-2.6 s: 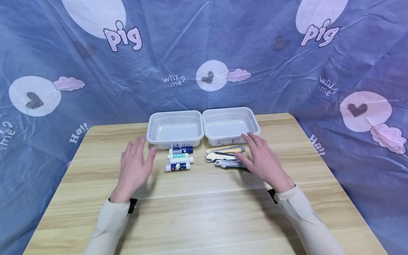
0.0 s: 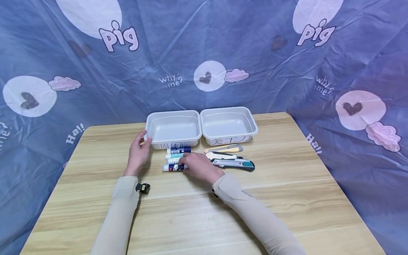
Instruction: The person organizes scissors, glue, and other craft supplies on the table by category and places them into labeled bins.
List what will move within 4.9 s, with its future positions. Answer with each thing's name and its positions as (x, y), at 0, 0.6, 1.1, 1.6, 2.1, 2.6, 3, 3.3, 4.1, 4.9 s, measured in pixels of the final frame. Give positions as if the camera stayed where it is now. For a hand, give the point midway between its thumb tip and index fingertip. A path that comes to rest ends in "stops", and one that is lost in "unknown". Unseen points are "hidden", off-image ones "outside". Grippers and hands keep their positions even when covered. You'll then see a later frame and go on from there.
blue glue stick with white ends: (175, 167) (174, 170) (175, 170) (178, 160) (185, 142) (190, 137) (192, 135) (194, 134) stops
right hand: (184, 170) (183, 174) (183, 172) (187, 161) (194, 146) (199, 141) (201, 140) stops

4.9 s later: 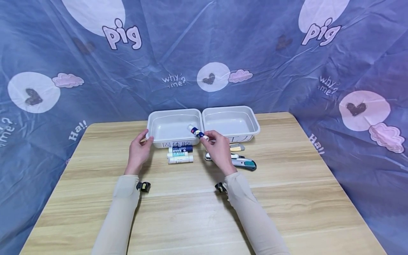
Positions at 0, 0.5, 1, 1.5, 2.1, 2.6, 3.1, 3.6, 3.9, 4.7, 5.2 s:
blue glue stick with white ends: (198, 132) (198, 132) (198, 132) (183, 136) hidden hidden hidden hidden hidden hidden hidden
right hand: (205, 137) (204, 136) (204, 136) (204, 137) (201, 140) (194, 148) (191, 153) (190, 159) (189, 161) (188, 165) (187, 164)

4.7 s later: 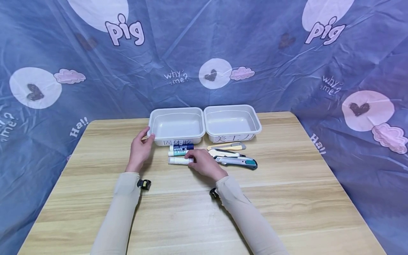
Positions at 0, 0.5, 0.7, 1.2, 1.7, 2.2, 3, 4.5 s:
white and pale yellow glue stick: (181, 161) (181, 160) (181, 159) (183, 150) (191, 139) (199, 130) (198, 133) (187, 128)
right hand: (189, 163) (188, 162) (188, 161) (192, 153) (200, 143) (208, 135) (208, 136) (202, 139)

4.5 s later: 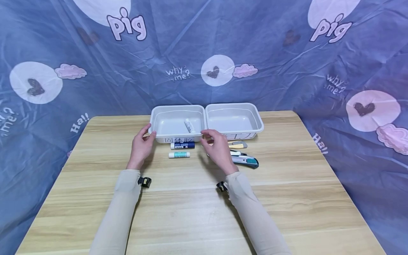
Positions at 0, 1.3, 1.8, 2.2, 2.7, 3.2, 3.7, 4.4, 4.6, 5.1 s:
teal and white glue stick: (179, 155) (179, 155) (178, 158) (178, 160) (178, 162) (178, 160) (181, 150) (188, 138) (191, 134) (193, 131)
right hand: (204, 137) (188, 155) (188, 161) (186, 163) (186, 165) (186, 162) (189, 153) (197, 143) (199, 141) (202, 138)

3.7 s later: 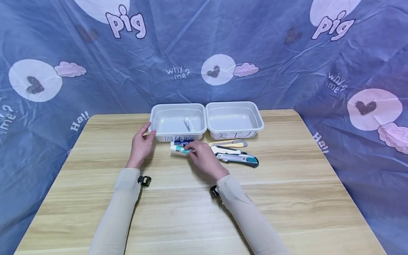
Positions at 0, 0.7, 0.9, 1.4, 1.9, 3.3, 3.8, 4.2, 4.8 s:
teal and white glue stick: (181, 149) (188, 137) (191, 134) (193, 131) (195, 128) stops
right hand: (190, 152) (197, 142) (199, 140) (202, 137) (204, 135) stops

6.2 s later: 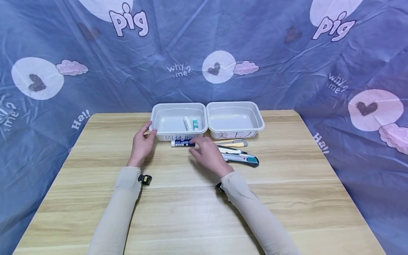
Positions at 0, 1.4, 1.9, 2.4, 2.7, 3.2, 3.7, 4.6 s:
navy glue stick with white base: (183, 143) (182, 154) (181, 156) (182, 148) (186, 142) (193, 132) (200, 124) (201, 125)
right hand: (192, 146) (190, 154) (187, 158) (188, 149) (192, 144) (199, 135) (206, 127) (209, 129)

